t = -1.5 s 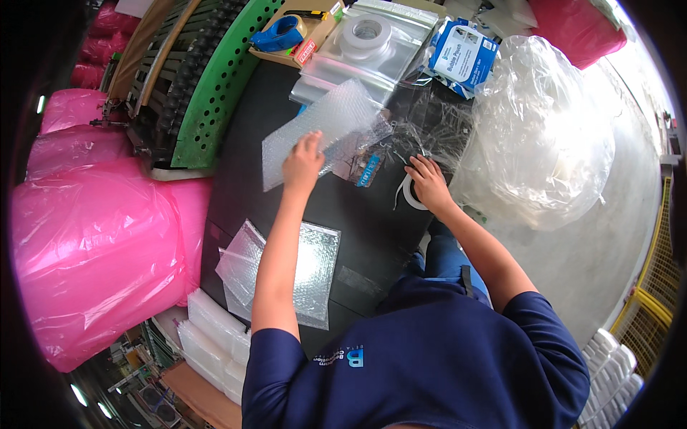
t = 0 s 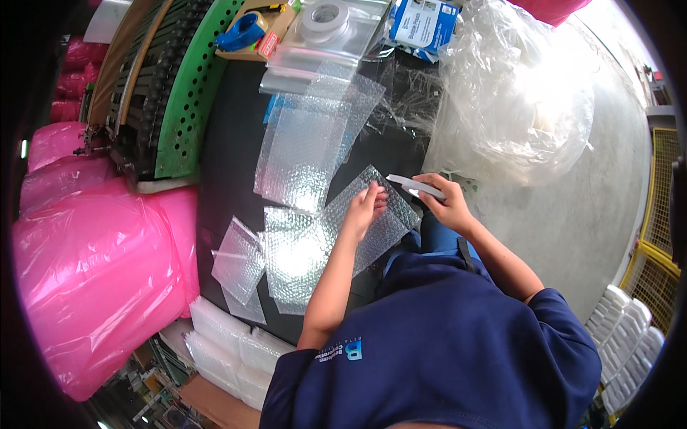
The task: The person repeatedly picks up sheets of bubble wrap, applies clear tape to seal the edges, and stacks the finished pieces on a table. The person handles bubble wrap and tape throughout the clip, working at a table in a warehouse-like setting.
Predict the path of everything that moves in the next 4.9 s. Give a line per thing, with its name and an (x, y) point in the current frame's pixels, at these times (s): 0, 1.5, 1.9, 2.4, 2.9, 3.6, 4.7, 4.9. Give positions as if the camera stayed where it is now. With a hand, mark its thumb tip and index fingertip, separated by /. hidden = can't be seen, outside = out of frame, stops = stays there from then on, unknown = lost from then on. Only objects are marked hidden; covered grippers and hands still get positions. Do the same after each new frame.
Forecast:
white tape roll: (422, 188) hidden hidden (433, 172) (418, 166) (418, 166) (438, 171) (432, 191)
clear bubble wrap pouch: (365, 218) (372, 226) (373, 225) (344, 231) (343, 231) (342, 235) (289, 204) (289, 204)
clear bubble wrap pouch: (298, 152) (298, 152) (298, 152) (298, 152) (298, 152) (298, 152) (350, 190) (345, 196)
left hand: (378, 188)/(379, 190) (371, 173)/(365, 166) (359, 170)/(359, 174) (373, 186)/(369, 182) (376, 187)/(368, 181) (366, 188)/(362, 184) (363, 228)/(362, 220) (387, 194)/(389, 196)
right hand: (422, 193)/(417, 179) (423, 229)/(416, 217) (420, 225)/(414, 213) (398, 180)/(395, 176) (385, 188)/(383, 186) (387, 166)/(385, 165) (453, 172)/(444, 163) (447, 190)/(439, 182)

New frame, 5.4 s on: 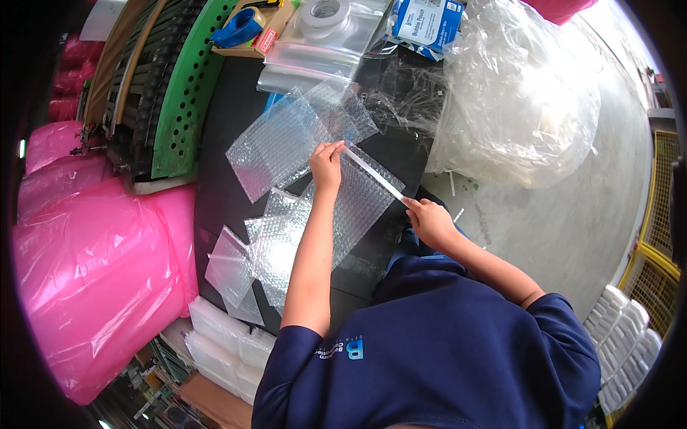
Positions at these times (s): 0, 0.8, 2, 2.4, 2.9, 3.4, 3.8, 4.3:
white tape roll: hidden hidden (422, 157) (422, 157) (416, 164) (421, 167) (445, 166) (459, 167)
clear bubble wrap pouch: (354, 204) (356, 202) (334, 196) (331, 200) (287, 233) (278, 232) stops
clear bubble wrap pouch: (279, 145) (279, 145) (279, 145) (279, 145) (279, 145) (258, 141) (259, 142) (111, 149)
left hand: (341, 146)/(341, 141) (345, 144)/(338, 130) (377, 174)/(368, 170) (374, 174)/(365, 167) (272, 220)/(260, 211) (303, 150)/(296, 141) (303, 147)/(300, 141) (158, 180)/(143, 176)
right hand: (410, 211)/(405, 199) (415, 203)/(410, 192) (387, 179)/(388, 177) (387, 167)/(384, 165) (409, 151)/(389, 139) (435, 161)/(427, 154) (454, 165)/(453, 158) (468, 167)/(468, 158)

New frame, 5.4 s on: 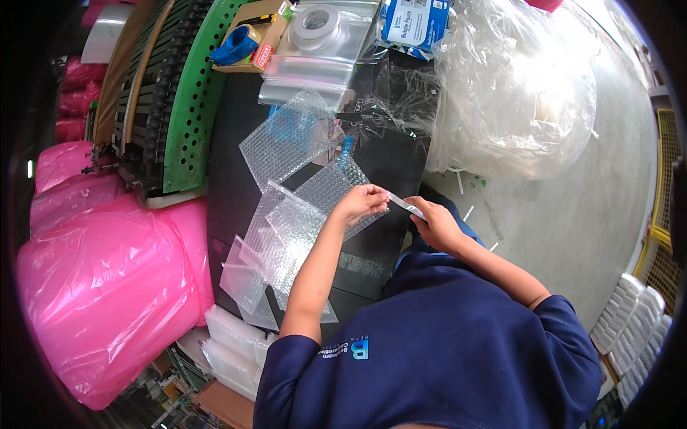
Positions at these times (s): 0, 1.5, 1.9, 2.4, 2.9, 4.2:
white tape roll: (418, 212) hidden hidden (420, 133) (416, 140) (419, 129)
clear bubble wrap pouch: (333, 196) (348, 206) (339, 202) (333, 199) (333, 193) (298, 254)
clear bubble wrap pouch: (290, 139) (290, 139) (290, 139) (290, 139) (290, 139) (340, 144)
left hand: (385, 190)/(385, 193) (343, 154)/(338, 153) (378, 196)/(356, 167) (367, 168)/(353, 168) (374, 170)/(354, 164) (368, 143)/(355, 139)
right hand: (413, 217)/(408, 200) (397, 230)/(398, 220) (397, 234)/(396, 219) (392, 154)/(383, 146) (382, 164)/(380, 164) (425, 116)/(413, 111)

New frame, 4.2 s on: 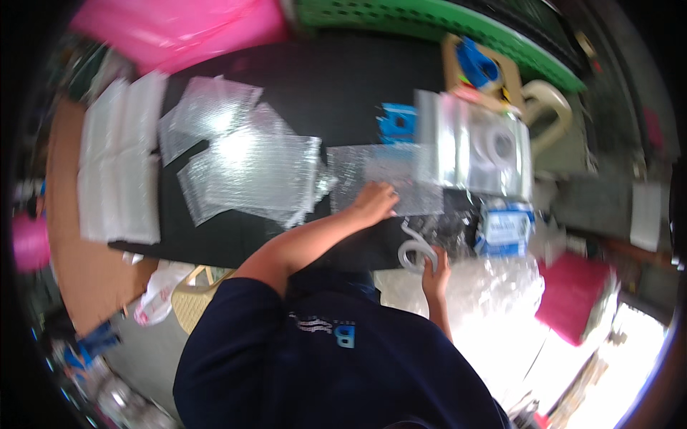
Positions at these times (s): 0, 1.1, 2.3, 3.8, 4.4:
white tape roll: (416, 255) (407, 289) hidden (431, 250) (431, 250)
clear bubble wrap pouch: (384, 180) (360, 222) (365, 226) (353, 179) (353, 175)
left hand: (393, 211)/(395, 197) (407, 248)/(406, 247) (419, 220)/(418, 212) (392, 215)/(398, 195) (387, 210)/(392, 190)
right hand: (430, 259)/(432, 249) (408, 291)/(416, 283) (372, 288)/(381, 278) (395, 232)/(398, 233) (394, 223)/(394, 222)

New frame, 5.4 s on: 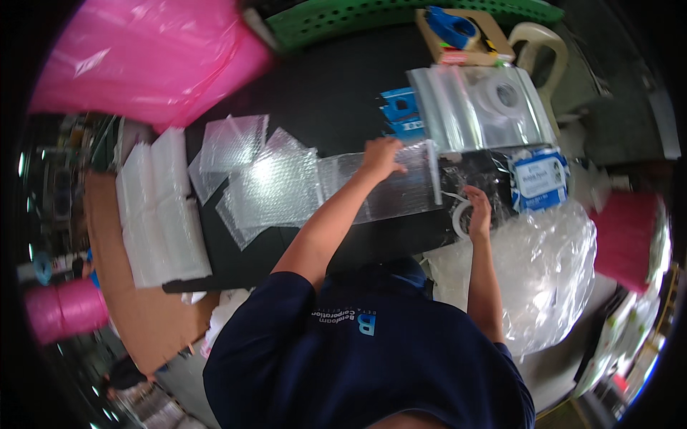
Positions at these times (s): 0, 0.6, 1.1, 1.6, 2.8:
clear bubble wrap pouch: (277, 189) (294, 189) hidden hidden hidden
clear bubble wrap pouch: (381, 182) (326, 217) (376, 235) hidden hidden
stack of bubble wrap pouches: hidden hidden hidden (356, 216) (305, 206)
left hand: (409, 173)/(402, 145) (279, 189)/(272, 166) (323, 181)/(326, 149) (302, 201)/(310, 179) (248, 212)/(261, 185)
right hand: (481, 196)/(473, 187) (349, 234)/(346, 225) (392, 257)/(408, 238) (382, 249)/(394, 230) (337, 235)/(352, 201)

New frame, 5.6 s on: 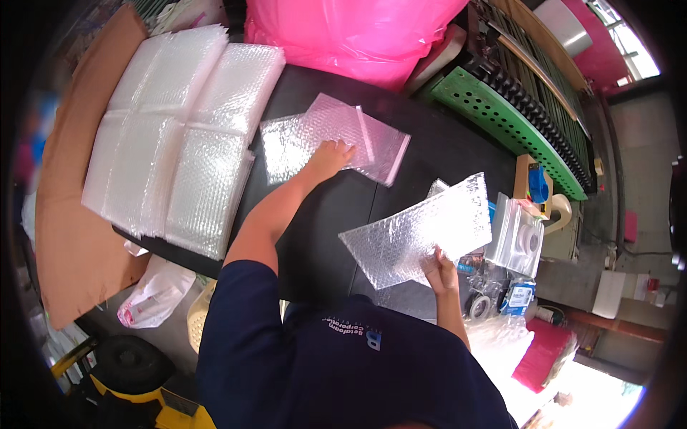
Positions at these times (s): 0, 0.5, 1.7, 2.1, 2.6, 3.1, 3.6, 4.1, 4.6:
clear bubble wrap pouch: (313, 143) (430, 210) hidden hidden hidden hidden hidden hidden hidden
clear bubble wrap pouch: (376, 145) (315, 163) hidden hidden hidden hidden hidden hidden hidden
stack of bubble wrap pouches: hidden hidden (477, 268) (477, 268) (453, 247) (439, 239) (410, 261) (396, 222) (211, 58)
left hand: (345, 162)/(358, 143) (322, 176)/(316, 125) (337, 248)/(336, 230) (381, 227)/(389, 215) (420, 245)/(405, 219) (411, 256)/(413, 228) (285, 311)/(287, 218) (358, 260)/(344, 229) (217, 102)/(199, 101)
right hand: (437, 250)/(429, 241) (455, 235)/(472, 221) (376, 253)/(385, 232) (443, 249)/(439, 232) (451, 253)/(458, 242) (450, 249)/(451, 231) (423, 219)/(409, 190) (425, 224)/(400, 192) (442, 244)/(434, 229)

